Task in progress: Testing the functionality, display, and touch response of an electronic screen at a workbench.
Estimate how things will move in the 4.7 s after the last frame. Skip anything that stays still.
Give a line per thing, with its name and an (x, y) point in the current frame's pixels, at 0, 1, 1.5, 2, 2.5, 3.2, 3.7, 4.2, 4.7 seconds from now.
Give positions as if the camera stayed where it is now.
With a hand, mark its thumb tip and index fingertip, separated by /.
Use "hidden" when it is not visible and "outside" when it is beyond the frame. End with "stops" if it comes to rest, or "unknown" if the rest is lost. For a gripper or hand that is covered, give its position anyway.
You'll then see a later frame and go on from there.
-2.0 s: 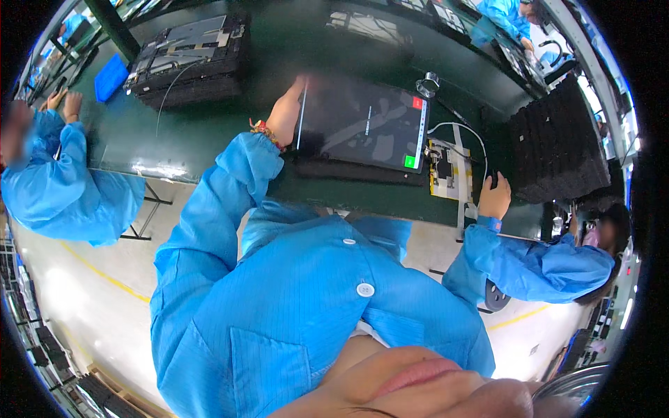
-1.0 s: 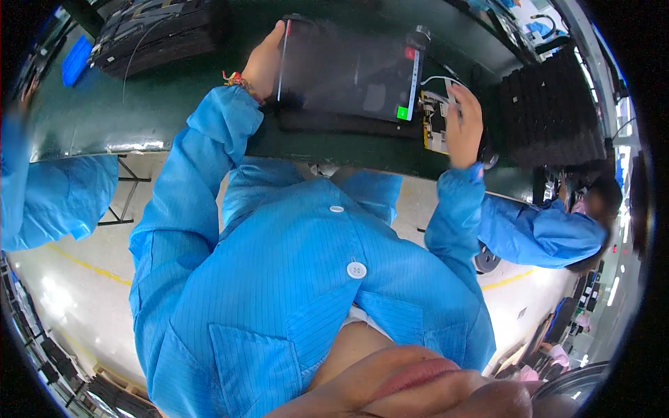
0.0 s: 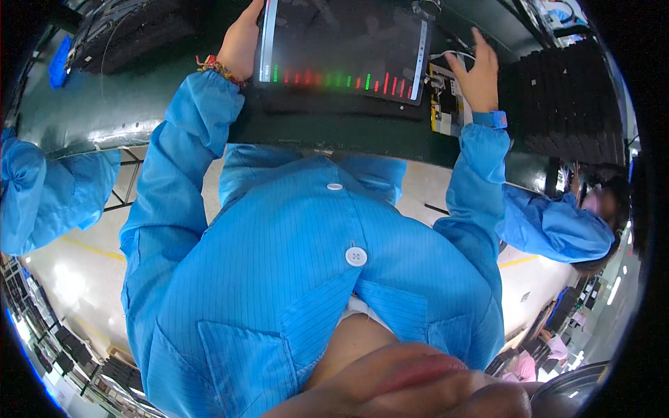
tablet display panel: (343, 44) (345, 44) (341, 48) (333, 48) (329, 47) (320, 47) (328, 49) (336, 52) (338, 52)
white USB cable: (460, 54) (449, 53) (498, 77) (500, 77) (505, 84) (507, 88) (504, 82) (494, 74) (488, 71)
left hand: (263, 1)/(287, 9) outside/(288, 7) outside/(288, 6) (247, 0)/(278, 4) (244, 1)/(275, 4) (232, 1)/(258, 1) (239, 2)/(269, 1) (247, 2)/(276, 7) (248, 3)/(275, 7)
right hand: (453, 56)/(466, 40) (458, 42)/(458, 36) (443, 49)/(445, 46) (438, 60)/(437, 56) (444, 58)/(436, 53) (435, 66)/(429, 63) (435, 67)/(428, 64) (431, 73)/(427, 63) (426, 76)/(426, 63)

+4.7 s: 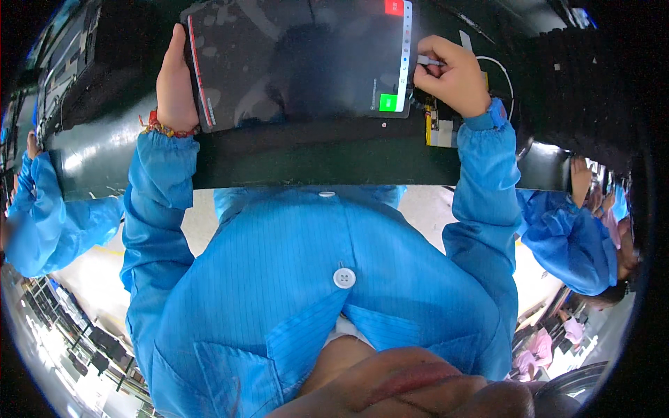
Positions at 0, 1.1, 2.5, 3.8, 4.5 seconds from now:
tablet display panel: (301, 57) (300, 54) (304, 56) (300, 38) (326, 78)
left hand: (179, 34)/(215, 23) (185, 26)/(217, 17) (188, 25)/(223, 16) (199, 35)/(214, 18) (223, 101)/(246, 82)
right hand: (414, 71)/(413, 54) (414, 74)/outside (458, 89)/(452, 54) (466, 79)/(483, 52) (428, 56)/(445, 17)

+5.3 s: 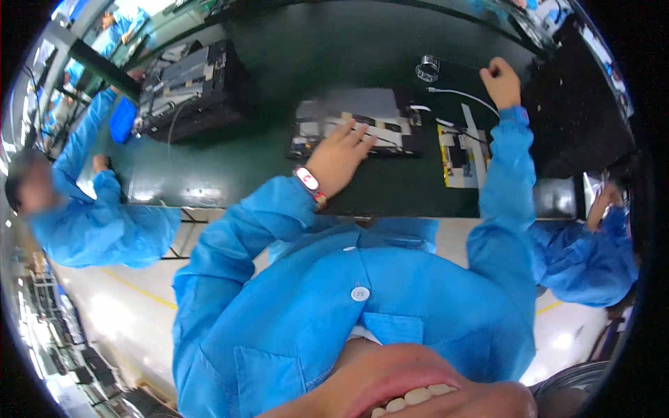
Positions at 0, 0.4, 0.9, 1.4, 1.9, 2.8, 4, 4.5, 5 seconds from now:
tablet display panel: (353, 121) (341, 102) (340, 123) (348, 123) (349, 81) (222, 57) stops
tablet display panel: (180, 86) (180, 86) (180, 86) (180, 86) (180, 86) (180, 86) (355, 147) (324, 184) (335, 182)
left hand: (359, 154)/(371, 136) (358, 129)/(358, 102) (364, 130)/(363, 100) (363, 131)/(361, 102) (356, 107)/(361, 81) (134, 104)/(128, 101) (284, 149)/(282, 137) (303, 204)/(319, 196) (313, 205)/(327, 194)
right hand: (484, 72)/(488, 66) (393, 81)/(405, 85) (400, 94)/(412, 100) (401, 99)/(414, 103) (485, 91)/(483, 79) (337, 48)/(340, 28) (438, 144)/(430, 130) (465, 160)/(471, 120) (497, 378)/(492, 360)

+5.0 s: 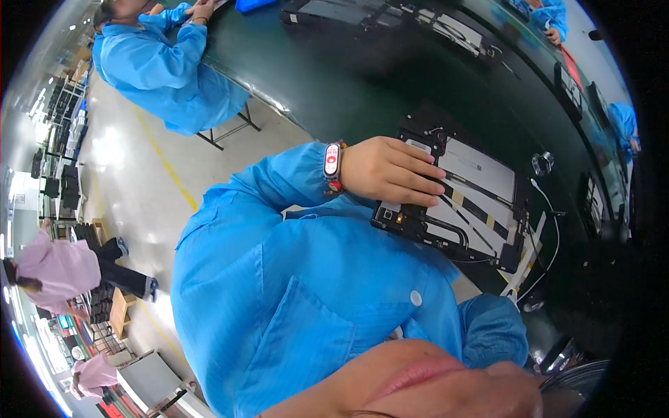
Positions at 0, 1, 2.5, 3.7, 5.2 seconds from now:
tablet display panel: (455, 199) (462, 189) (470, 199) (466, 202) (473, 200)
left hand: (418, 198)/(435, 200) (417, 186)/(437, 188) (447, 135)/(452, 134) (426, 180)/(426, 149) (505, 239)/(505, 235)
right hand: outside/(460, 408) outside (546, 229)/(550, 220) (507, 234)/(514, 221) (527, 254)/(528, 244)

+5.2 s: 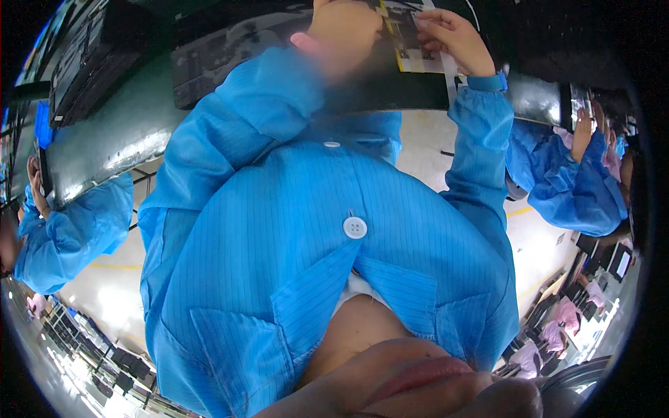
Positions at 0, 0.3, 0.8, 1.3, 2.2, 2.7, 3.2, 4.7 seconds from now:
tablet display panel: (256, 52) (256, 52) (256, 52) (256, 52) (306, 35) (238, 33) stops
left hand: (375, 32)/(370, 30) (382, 33)/(374, 33) (378, 31)/(373, 33) (375, 27)/(371, 27) (295, 3)/outside (384, 15)/outside (405, 20)/(399, 11) (436, 29)/(430, 24)
right hand: (421, 24)/(415, 15) (415, 27)/(413, 23) (404, 31)/(408, 28) (401, 32)/(406, 27) (377, 13)/outside (409, 6)/(402, 5) (419, 14)/(411, 4) (455, 16)/(454, 18)

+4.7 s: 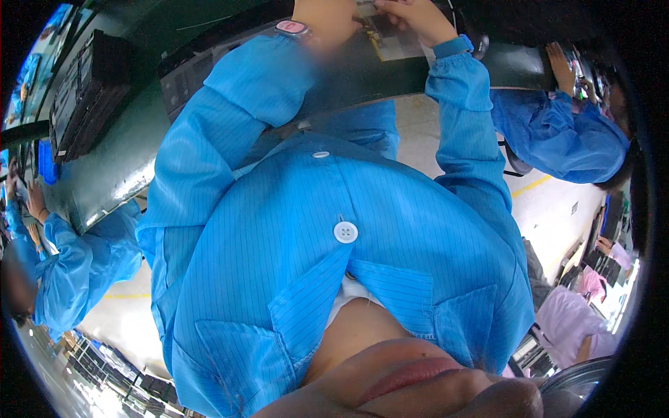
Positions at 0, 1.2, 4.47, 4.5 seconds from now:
left hand: (359, 25)/(354, 21) (360, 28)/(357, 24) (109, 363)/(76, 365) (98, 334)/(64, 334)
right hand: (380, 3)/(381, 5) (368, 18)/(376, 15) unknown

